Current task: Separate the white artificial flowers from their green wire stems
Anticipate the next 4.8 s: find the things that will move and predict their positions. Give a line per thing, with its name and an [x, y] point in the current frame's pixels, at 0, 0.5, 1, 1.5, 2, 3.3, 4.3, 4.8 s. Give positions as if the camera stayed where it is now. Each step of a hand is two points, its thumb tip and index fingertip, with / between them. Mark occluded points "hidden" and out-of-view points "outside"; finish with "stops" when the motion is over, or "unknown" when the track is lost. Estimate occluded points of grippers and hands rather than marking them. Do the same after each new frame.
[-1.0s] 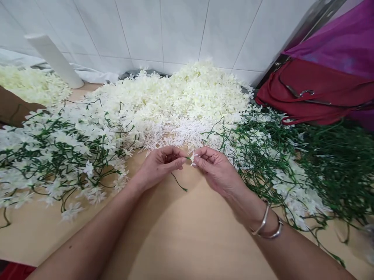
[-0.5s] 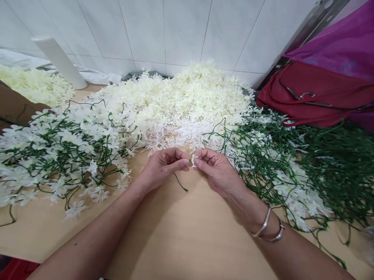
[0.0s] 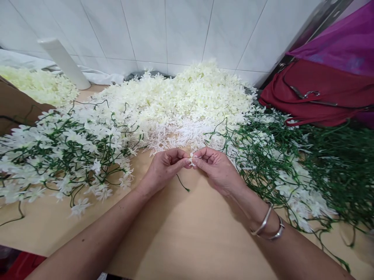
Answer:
green wire stem: [178, 177] [181, 175] [181, 178] [178, 190] [171, 192] stops
small white artificial flower: [192, 159] [195, 157] [194, 161] [196, 167] [192, 174] stops
left hand: [195, 160]/[191, 162] [195, 158]/[191, 158] [192, 159]/[190, 163] [192, 169]/[188, 172] [182, 152]/[185, 153] [180, 140]/[180, 141] [195, 144]/[195, 144] [194, 140]/[195, 140]
right hand: [190, 160]/[193, 159] [197, 157]/[196, 152] [192, 158]/[194, 158] [212, 145]/[213, 147] [215, 143]/[207, 142] [210, 149]/[210, 146] [210, 150]/[210, 150] [211, 147]/[212, 146]

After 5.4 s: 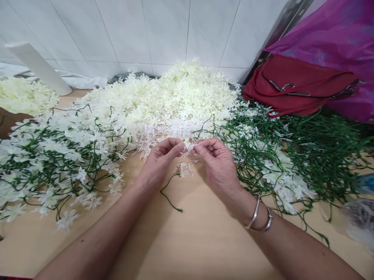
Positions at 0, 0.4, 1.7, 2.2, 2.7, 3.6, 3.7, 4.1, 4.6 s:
green wire stem: [162, 191] [162, 191] [162, 191] [162, 191] [162, 191] [162, 191] [162, 191] [162, 191] [170, 181]
small white artificial flower: [189, 145] [189, 146] [191, 148] [191, 150] [193, 152] [195, 149] [192, 149] [197, 148] [190, 151]
left hand: [187, 144]/[184, 149] [192, 147]/[188, 144] [193, 148]/[192, 146] [197, 152]/[195, 147] [198, 153]/[196, 148] [200, 158]/[196, 149] [196, 155]/[190, 146] [194, 159]/[196, 160] [183, 208]/[181, 217]
right hand: [194, 146]/[199, 146] [193, 147]/[199, 148] [195, 150]/[196, 153] [193, 150]/[197, 154] [193, 150]/[198, 153] [193, 149]/[192, 148] [194, 148]/[193, 149] [196, 147]/[199, 148] [190, 151]/[191, 147]

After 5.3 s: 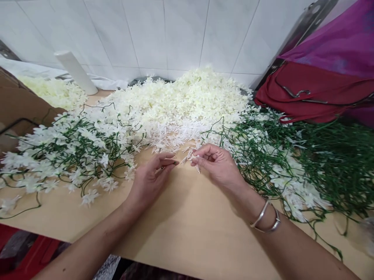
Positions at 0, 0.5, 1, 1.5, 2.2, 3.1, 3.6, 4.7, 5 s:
green wire stem: [174, 162] [168, 167] [169, 169] [170, 171] [171, 166] [176, 170] [176, 167] hidden hidden
small white artificial flower: [192, 156] [183, 169] [184, 169] [180, 172] [180, 169] [182, 171] [181, 168] hidden hidden
left hand: [171, 165]/[173, 158] [175, 168]/[177, 170] [177, 170]/[178, 170] [178, 172]/[178, 174] [178, 168]/[179, 173] [176, 171]/[177, 172] [177, 168]/[178, 170] [181, 157]/[187, 155] [184, 140]/[188, 137]
right hand: [189, 159]/[195, 158] [182, 168]/[185, 167] [182, 169]/[186, 167] [177, 171]/[183, 171] [176, 166]/[181, 167] [182, 170]/[183, 171] [179, 167]/[180, 165] [199, 168]/[195, 171] [196, 159]/[195, 163]

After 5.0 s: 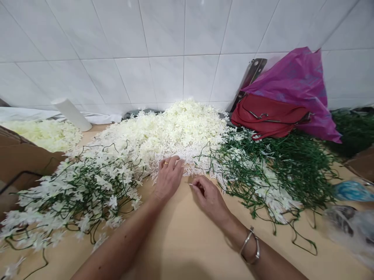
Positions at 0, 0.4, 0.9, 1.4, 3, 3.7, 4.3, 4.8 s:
clump of cream-white artificial flowers: [178, 142] [178, 142] [188, 143] [188, 161] stops
small white artificial flower: hidden hidden hidden hidden [192, 186] [191, 185] [200, 195] [200, 196]
left hand: [181, 166]/[184, 162] [183, 139]/[181, 131] [186, 146]/[188, 140] [183, 170]/[184, 165] [185, 189]/[188, 185] [196, 188]/[187, 178] [203, 200]/[197, 193] [204, 198]/[199, 196]
right hand: [194, 184]/[193, 188] [195, 185]/[195, 189] [197, 187]/[197, 191] [198, 183]/[196, 187] [225, 193]/[218, 186] [206, 194]/[206, 192] [205, 192]/[202, 194] [204, 194]/[203, 196]

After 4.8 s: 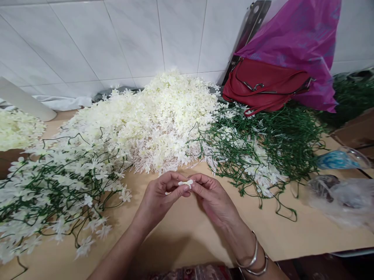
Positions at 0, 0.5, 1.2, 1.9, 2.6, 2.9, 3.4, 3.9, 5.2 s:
small white artificial flower: [186, 184] [186, 183] [189, 181] [186, 184] [187, 180] [190, 181] [193, 179] [191, 180] [183, 186]
left hand: [190, 186]/[186, 183] [190, 186]/[186, 181] [188, 183]/[189, 181] [184, 183]/[192, 181] [184, 181]/[184, 177] [188, 187]/[188, 183] [187, 186]/[191, 187] [188, 187]/[192, 188] [176, 161]/[178, 153]
right hand: [190, 182]/[189, 183] [189, 183]/[189, 185] [189, 182]/[188, 183] [190, 182]/[189, 184] [190, 180]/[193, 181] [193, 179]/[201, 179] [196, 178]/[203, 180] [192, 181]/[198, 185] [186, 184]/[186, 187]

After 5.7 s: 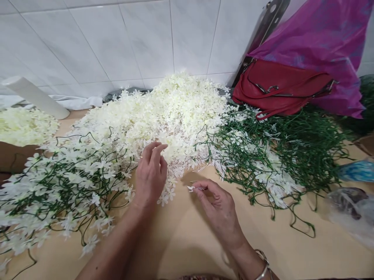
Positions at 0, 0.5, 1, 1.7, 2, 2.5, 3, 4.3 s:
green wire stem: hidden hidden hidden hidden hidden [172, 181] [174, 183] [179, 202]
small white artificial flower: [191, 188] [192, 186] [193, 185] [194, 185] [193, 185] [197, 183] [213, 179] [191, 177]
green wire stem: hidden hidden hidden [194, 146] [189, 160] stops
left hand: [163, 157]/[169, 148] [173, 167]/[173, 169] [183, 175]/[182, 173] [176, 147]/[178, 147] [173, 158]/[176, 158] [161, 158]/[165, 156] [174, 172]/[173, 171] [185, 183]/[183, 185]
right hand: [195, 188]/[192, 187] [197, 187]/[193, 187] [198, 185]/[195, 185] [198, 185]/[195, 185] [197, 185]/[195, 185] [199, 183]/[199, 183] [210, 177]/[209, 176] [190, 178]/[190, 175]

